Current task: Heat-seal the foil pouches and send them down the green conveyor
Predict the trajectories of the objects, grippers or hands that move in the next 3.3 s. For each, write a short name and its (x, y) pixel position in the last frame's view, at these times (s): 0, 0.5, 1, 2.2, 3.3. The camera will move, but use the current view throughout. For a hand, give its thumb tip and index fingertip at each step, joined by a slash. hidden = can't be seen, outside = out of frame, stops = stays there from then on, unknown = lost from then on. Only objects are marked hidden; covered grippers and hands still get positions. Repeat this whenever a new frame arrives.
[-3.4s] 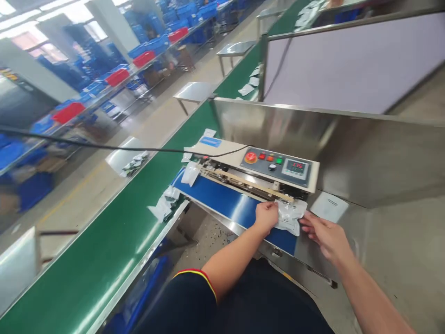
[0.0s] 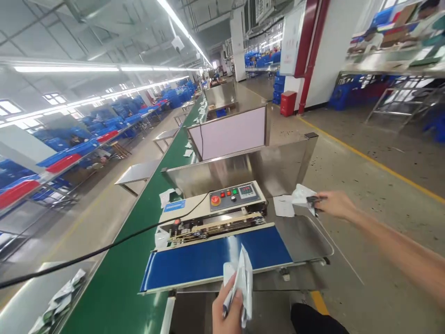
small bunch of foil pouches: (238, 278) (296, 224) (300, 215) hidden hidden
silver foil pouch: hidden hidden hidden (286, 227) (218, 243)
silver foil pouch: hidden hidden hidden (319, 247) (281, 232)
left hand: (239, 287)/(236, 278) (287, 242)/(275, 243) unknown

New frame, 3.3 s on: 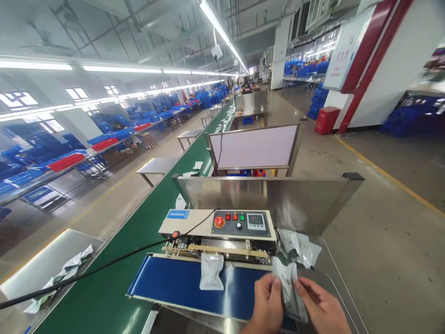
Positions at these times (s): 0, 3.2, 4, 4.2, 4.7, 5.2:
silver foil pouch: hidden (321, 269) (254, 273) (240, 267) (208, 262) (208, 262)
silver foil pouch: hidden (287, 240) (292, 244) (287, 241) (323, 269) (318, 288)
left hand: (277, 272)/(286, 284) (307, 273)/(316, 277) (241, 271)/(236, 270) (242, 283)/(243, 285) (313, 275)/(313, 265) (305, 283)/(309, 291)
right hand: (297, 279)/(289, 280) (326, 267)/(337, 285) (289, 252)/(297, 256) (286, 258)/(291, 257) (325, 264)/(346, 266) (330, 287)/(331, 299)

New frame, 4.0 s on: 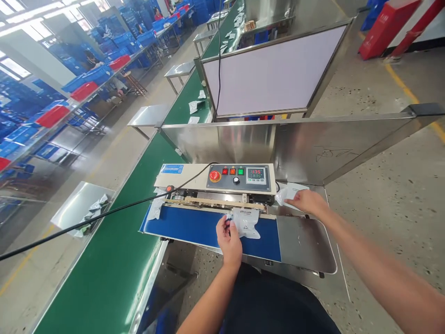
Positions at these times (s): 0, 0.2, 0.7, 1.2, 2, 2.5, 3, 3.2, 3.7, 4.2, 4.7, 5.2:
silver foil pouch: (245, 223) (231, 220) (199, 217) (199, 217) hidden hidden hidden hidden hidden hidden hidden hidden
silver foil pouch: (287, 194) (282, 191) (319, 224) (307, 238) (245, 221) (249, 208) hidden hidden hidden hidden hidden hidden
flat white foil pouch: (300, 189) (300, 189) (300, 189) (300, 189) (300, 189) (300, 189) (300, 189) (300, 189) (293, 187) (290, 187) (362, 225) (319, 265)
small green toy: hidden hidden hidden hidden hidden hidden hidden (316, 223) (315, 224) (314, 225) (441, 283) (406, 321)
left hand: (233, 220)/(229, 217) (233, 230)/(235, 229) (306, 227)/(308, 219) (294, 233)/(296, 236) (232, 212)/(229, 212) (269, 225)/(263, 222) (335, 195)/(321, 193) (311, 196)/(307, 193) (295, 201)/(295, 196) (298, 194)/(291, 192) (373, 238)/(357, 224) (315, 274)/(313, 276)
right hand: (282, 201)/(290, 204) (278, 205)/(283, 204) (323, 219)/(346, 222) (321, 239)/(317, 245) (320, 212)/(320, 212) unknown

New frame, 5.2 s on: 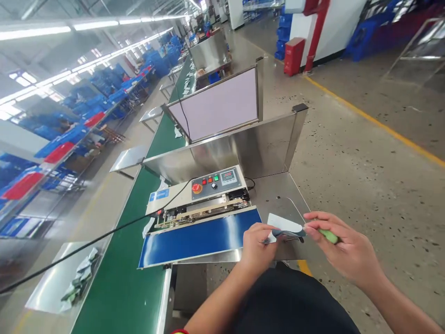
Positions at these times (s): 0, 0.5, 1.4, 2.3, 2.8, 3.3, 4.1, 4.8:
flat white foil pouch: (284, 227) (268, 245) (283, 250) (266, 245) (267, 248) (272, 241) stops
small green toy: (329, 236) (300, 259) (316, 258) (287, 238) (289, 249) (292, 237) (278, 249) (278, 250)
left hand: (284, 236)/(285, 239) (273, 251)/(280, 255) (283, 256)/(287, 262) (275, 250)/(274, 258) (280, 256)/(278, 262) (275, 248)/(272, 255) (274, 247)/(272, 254) (273, 247)/(273, 250)
right hand: (307, 228)/(306, 231) (283, 250)/(280, 251) (298, 230)/(302, 242) (267, 241)/(281, 241) (275, 250)/(285, 253) (279, 245)/(289, 231) (273, 255)/(280, 249) (272, 254)/(278, 251)

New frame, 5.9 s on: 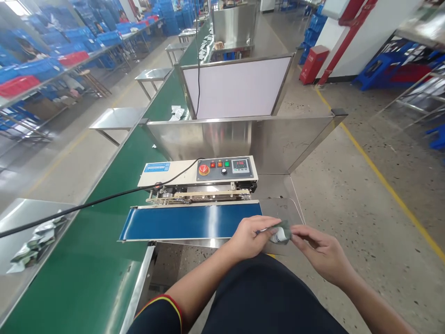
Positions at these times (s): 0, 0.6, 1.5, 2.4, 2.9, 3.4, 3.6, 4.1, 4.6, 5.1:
flat white foil pouch: (280, 232) (274, 216) (232, 211) hidden hidden hidden (126, 223) (126, 223) hidden hidden
pile of foil pouches: (36, 243) (36, 243) (36, 243) (36, 243) outside outside outside outside (294, 180) (278, 176)
left hand: (279, 232)/(285, 226) (269, 211)/(267, 215) (209, 215)/(209, 216) outside (55, 267)/(22, 271) (45, 285)/(50, 276) outside/(48, 320) outside (281, 194)/(281, 192) (268, 193)/(265, 186)
right hand: (292, 236)/(285, 234) (284, 214)/(280, 216) (251, 232)/(255, 237) (53, 286)/(69, 264) (68, 255)/(54, 239) (62, 264)/(60, 268) (71, 298)/(62, 308) unknown

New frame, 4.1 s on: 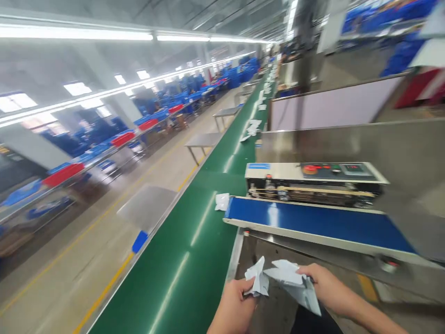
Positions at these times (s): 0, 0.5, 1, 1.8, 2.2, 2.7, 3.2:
pile of foil pouches: (282, 280) outside (397, 194) (414, 198) stops
silver foil pouch: hidden hidden hidden hidden hidden outside (414, 217)
left hand: (260, 298)/(272, 300) (433, 204)/(428, 204) (393, 208)/(382, 201) (418, 235)/(407, 231) (414, 229)/(402, 226) (435, 213)/(436, 229) (398, 205)/(401, 224)

